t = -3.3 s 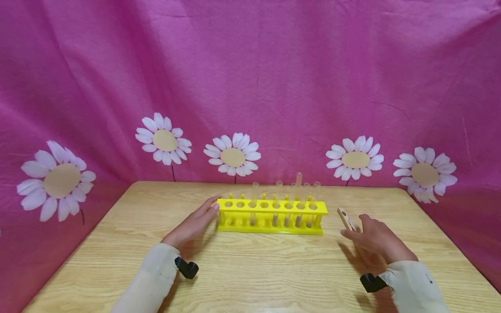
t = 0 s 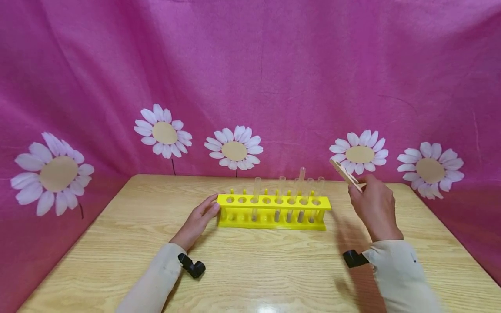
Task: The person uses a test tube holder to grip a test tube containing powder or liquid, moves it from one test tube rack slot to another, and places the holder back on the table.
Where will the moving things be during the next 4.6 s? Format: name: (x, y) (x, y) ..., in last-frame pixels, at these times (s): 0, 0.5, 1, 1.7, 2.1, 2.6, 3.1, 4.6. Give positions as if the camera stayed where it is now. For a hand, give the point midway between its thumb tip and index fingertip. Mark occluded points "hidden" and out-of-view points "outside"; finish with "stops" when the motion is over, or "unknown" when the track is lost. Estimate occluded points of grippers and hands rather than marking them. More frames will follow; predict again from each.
wooden test tube holder: (349, 177) (318, 167) (291, 173) (277, 181) (274, 179) (269, 183) (267, 191) (266, 201)
right hand: (353, 182) (324, 174) (299, 181) (286, 188) (285, 189) (282, 194) (281, 200) (279, 207)

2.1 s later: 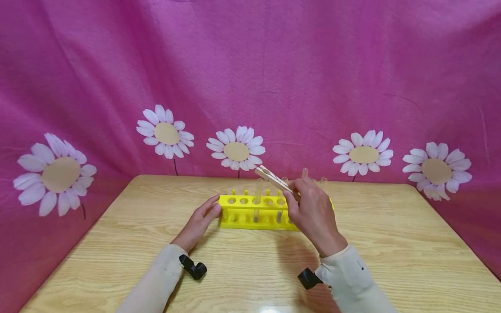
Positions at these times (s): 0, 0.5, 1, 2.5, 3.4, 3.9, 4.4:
wooden test tube holder: (276, 180) (271, 184) (269, 192) (269, 202) (269, 200) (269, 196) (269, 192)
glass test tube with powder: (258, 198) (258, 198) (258, 198) (258, 198) (259, 198) (259, 194) (259, 188)
right hand: (287, 190) (284, 195) (283, 202) (281, 208) (280, 210) (280, 206) (280, 201)

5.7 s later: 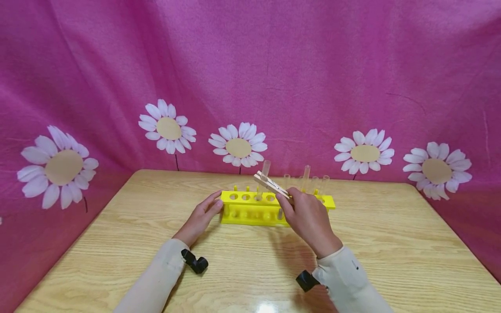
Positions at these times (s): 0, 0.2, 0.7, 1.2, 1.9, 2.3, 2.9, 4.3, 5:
wooden test tube holder: (274, 186) (277, 182) (284, 179) (287, 181) (282, 188) (280, 190) hidden (286, 178) (296, 174)
glass test tube with powder: (262, 181) (265, 178) (272, 173) (276, 176) (272, 186) (271, 188) hidden (271, 195) (271, 195)
right hand: (283, 199) (285, 196) (293, 193) (295, 195) (292, 201) (291, 203) unknown

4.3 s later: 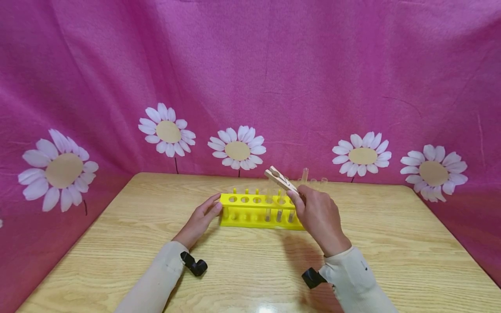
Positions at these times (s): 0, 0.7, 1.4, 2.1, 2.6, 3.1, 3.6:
wooden test tube holder: (284, 181) (295, 176) (342, 174) (355, 192) (354, 207) (355, 218) (355, 224)
right hand: (293, 197) (302, 191) (346, 180) (359, 198) (355, 218) (358, 230) (359, 234)

